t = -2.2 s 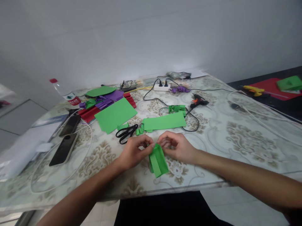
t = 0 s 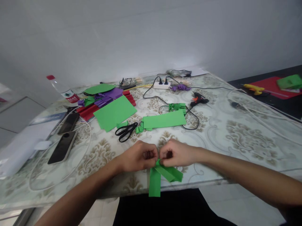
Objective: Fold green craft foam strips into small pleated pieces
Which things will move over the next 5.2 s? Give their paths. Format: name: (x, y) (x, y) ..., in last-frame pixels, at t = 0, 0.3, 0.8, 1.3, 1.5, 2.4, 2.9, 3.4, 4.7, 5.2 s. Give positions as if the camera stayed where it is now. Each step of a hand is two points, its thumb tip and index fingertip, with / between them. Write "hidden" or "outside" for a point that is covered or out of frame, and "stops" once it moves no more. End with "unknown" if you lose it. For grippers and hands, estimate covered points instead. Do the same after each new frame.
partly folded green foam strip: (161, 173) (162, 174) (161, 173) (161, 172) (161, 171) (159, 155) (160, 152) (155, 159) (159, 153) (159, 153)
left hand: (155, 162)/(155, 163) (157, 163)/(157, 165) (154, 160)/(155, 162) (154, 164)/(155, 164) (155, 158)/(155, 160) (154, 144)/(156, 141) (151, 146)/(155, 145) (155, 148)/(154, 147) stops
right hand: (165, 164)/(167, 166) (165, 165)/(168, 167) (164, 165)/(166, 166) (163, 164)/(165, 166) (163, 161)/(165, 163) (160, 148)/(160, 143) (161, 144)/(159, 139) (158, 156)/(157, 143) (161, 148)/(160, 143) (159, 145)/(160, 145)

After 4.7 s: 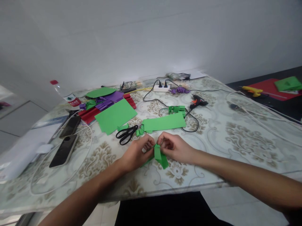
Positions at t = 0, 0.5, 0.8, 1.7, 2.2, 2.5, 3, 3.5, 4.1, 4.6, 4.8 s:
partly folded green foam strip: (159, 156) (159, 155) (157, 156) (153, 156) (152, 158) (154, 157) (153, 157) (151, 156) (159, 156) (168, 161) (169, 159)
left hand: (155, 148)/(154, 147) (155, 148)/(154, 147) (154, 149)/(155, 148) (150, 154)/(160, 146) (150, 155)/(159, 151) (154, 151)/(156, 149) (148, 152)/(154, 150) (148, 152)/(152, 151) (154, 153)/(157, 152) (161, 163)/(157, 158) (161, 163)/(158, 159)
right hand: (161, 150)/(160, 146) (158, 147)/(160, 148) (156, 147)/(159, 146) (156, 151)/(158, 147) (156, 151)/(156, 148) (158, 147)/(156, 146) (161, 144)/(157, 146) (165, 152)/(159, 150) (164, 150)/(162, 148) (165, 156)/(163, 149) (167, 156)/(163, 150)

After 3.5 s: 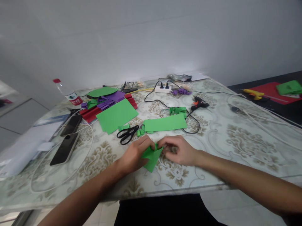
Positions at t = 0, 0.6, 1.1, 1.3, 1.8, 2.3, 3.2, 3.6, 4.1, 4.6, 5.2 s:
partly folded green foam strip: (152, 157) (160, 157) (169, 162) (170, 160) (170, 160) (169, 162) (163, 177) (160, 163) (161, 164) (162, 165) (159, 162)
left hand: (149, 153)/(153, 152) (155, 154)/(158, 153) (162, 164)/(158, 159) (163, 164)/(159, 160) (160, 159)/(159, 159) (154, 158)/(156, 159) (154, 162)/(160, 164) (155, 146)/(155, 145) (159, 146)/(156, 150) (158, 147)/(156, 149) (158, 145)/(155, 150)
right hand: (166, 153)/(160, 150) (165, 151)/(163, 149) (166, 157)/(164, 150) (168, 157)/(164, 151) (168, 158)/(164, 153) (165, 155)/(160, 148) (163, 164)/(162, 159) (158, 152)/(161, 146) (159, 149)/(160, 148) (160, 148)/(160, 148) (160, 147)/(160, 146)

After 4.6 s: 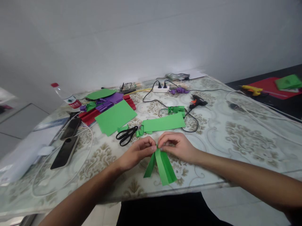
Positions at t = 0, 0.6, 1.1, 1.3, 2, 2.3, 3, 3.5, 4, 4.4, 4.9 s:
partly folded green foam strip: (161, 165) (158, 162) (164, 162) (163, 162) (163, 161) (164, 159) (164, 158) (164, 158) (165, 161) (165, 169) (166, 174)
left hand: (156, 148)/(154, 149) (156, 145)/(154, 150) (158, 148)/(155, 152) (156, 146)/(155, 152) (158, 146)/(155, 152) (158, 146)/(156, 152) (157, 147)/(156, 154) (157, 149)/(155, 155) (154, 157)/(164, 151) (154, 159)/(162, 158) (154, 165)/(162, 163)
right hand: (159, 148)/(159, 148) (158, 147)/(158, 146) (160, 147)/(158, 147) (160, 147)/(158, 147) (159, 145)/(158, 146) (159, 144)/(158, 145) (157, 144)/(158, 144) (157, 146)/(157, 145) (158, 151)/(155, 148) (159, 157)/(157, 155) (162, 161)/(159, 161)

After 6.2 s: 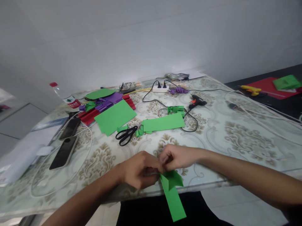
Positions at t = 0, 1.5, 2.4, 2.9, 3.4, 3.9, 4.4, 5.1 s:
partly folded green foam strip: (172, 188) (158, 157) (155, 154) (157, 155) (154, 155) (154, 161) (157, 160) (161, 158)
left hand: (153, 178)/(162, 180) (151, 150)/(158, 146) (149, 150)/(155, 145) (147, 150)/(154, 147) (148, 152)/(154, 148) (152, 150)/(157, 151) (151, 150)/(161, 145) (153, 150)/(156, 147)
right hand: (167, 172)/(163, 176) (158, 144)/(155, 143) (159, 139)/(158, 144) (160, 141)/(159, 145) (160, 143)/(160, 144) (158, 148)/(157, 146) (160, 149)/(159, 146) (160, 146)/(160, 144)

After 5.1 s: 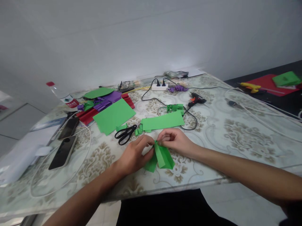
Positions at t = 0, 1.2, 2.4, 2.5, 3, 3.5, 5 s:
partly folded green foam strip: (160, 157) (160, 159) (159, 156) (159, 156) (159, 156) (158, 155) (156, 151)
right hand: (159, 144)/(159, 142) (157, 146)/(157, 144) (158, 147)/(158, 143) (157, 147)/(158, 143) (158, 141)/(157, 142) (160, 141)/(157, 142) (158, 155)/(158, 148)

